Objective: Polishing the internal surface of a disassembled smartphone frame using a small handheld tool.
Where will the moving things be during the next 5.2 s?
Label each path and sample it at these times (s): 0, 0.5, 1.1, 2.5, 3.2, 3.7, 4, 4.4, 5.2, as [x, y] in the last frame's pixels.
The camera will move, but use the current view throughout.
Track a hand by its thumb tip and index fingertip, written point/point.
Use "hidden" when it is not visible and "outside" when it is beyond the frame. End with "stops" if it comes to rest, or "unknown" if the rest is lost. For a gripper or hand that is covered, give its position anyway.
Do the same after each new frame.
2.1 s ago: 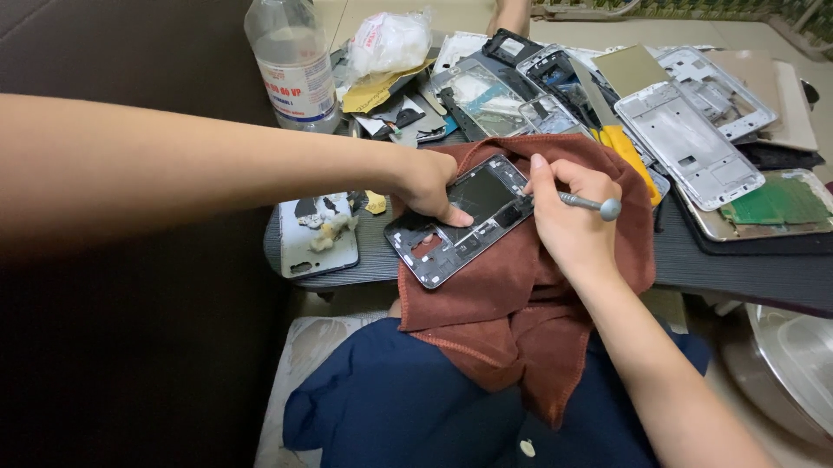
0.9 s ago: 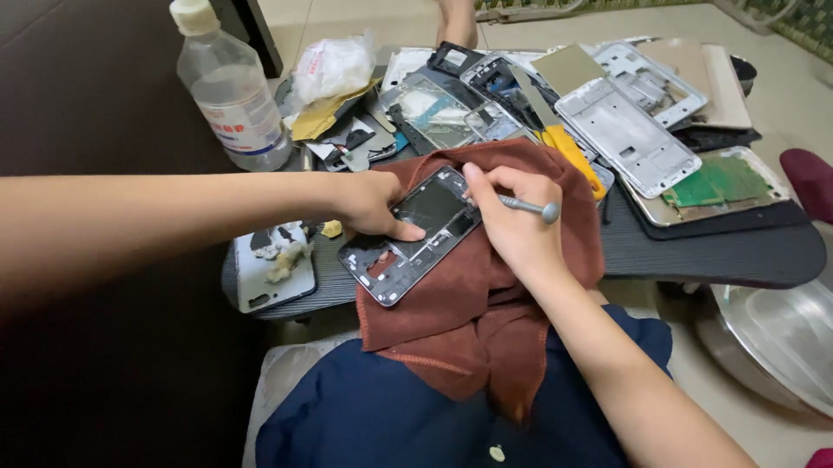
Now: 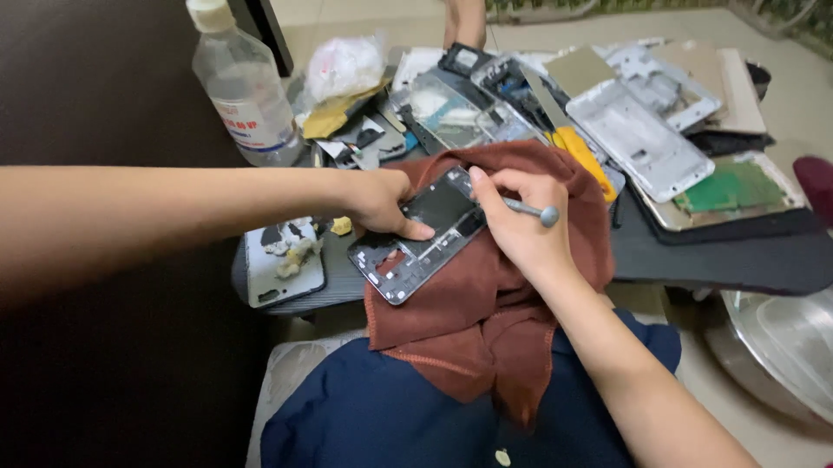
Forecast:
small gray metal screwdriver: [514, 205] [530, 197] stops
right hand: [475, 167]/[472, 191] [499, 161]/[480, 196] [499, 158]/[480, 193] stops

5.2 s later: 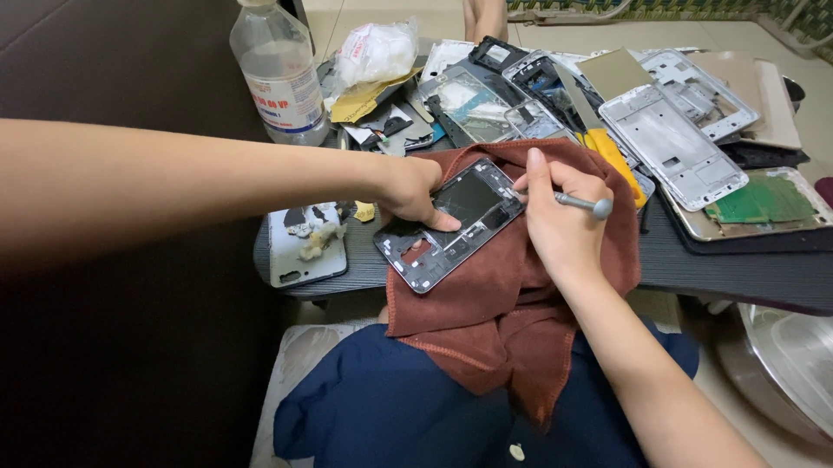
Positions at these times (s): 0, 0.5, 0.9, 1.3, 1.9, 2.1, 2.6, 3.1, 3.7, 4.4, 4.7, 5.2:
right hand: [536, 154]/[517, 188] [528, 158]/[513, 189] [535, 153]/[515, 186] [524, 158]/[509, 188] [531, 159]/[515, 191] [530, 157]/[514, 187] [517, 159]/[504, 187] [518, 158]/[503, 187] [538, 162]/[517, 194] [529, 160]/[512, 189] [547, 154]/[519, 185] [534, 155]/[514, 187]

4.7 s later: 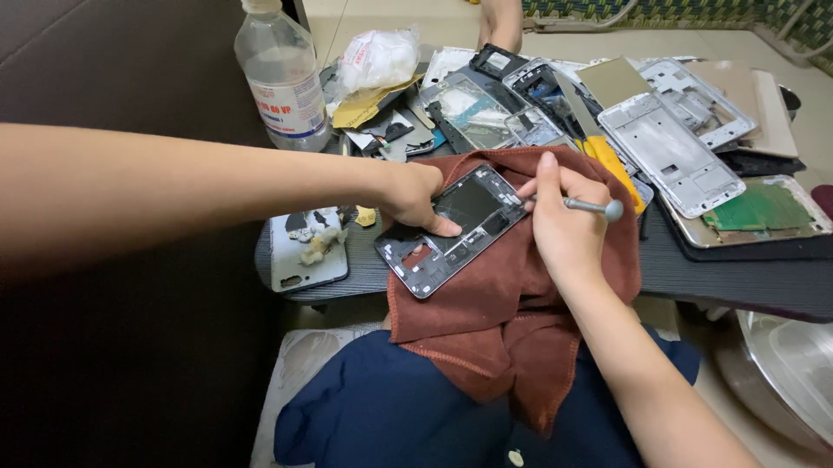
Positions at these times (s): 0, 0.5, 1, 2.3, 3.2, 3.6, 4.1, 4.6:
right hand: [547, 159]/[519, 190] [533, 160]/[514, 191] [533, 162]/[517, 193] [565, 158]/[517, 182] [552, 152]/[508, 177] [555, 156]/[513, 184] stops

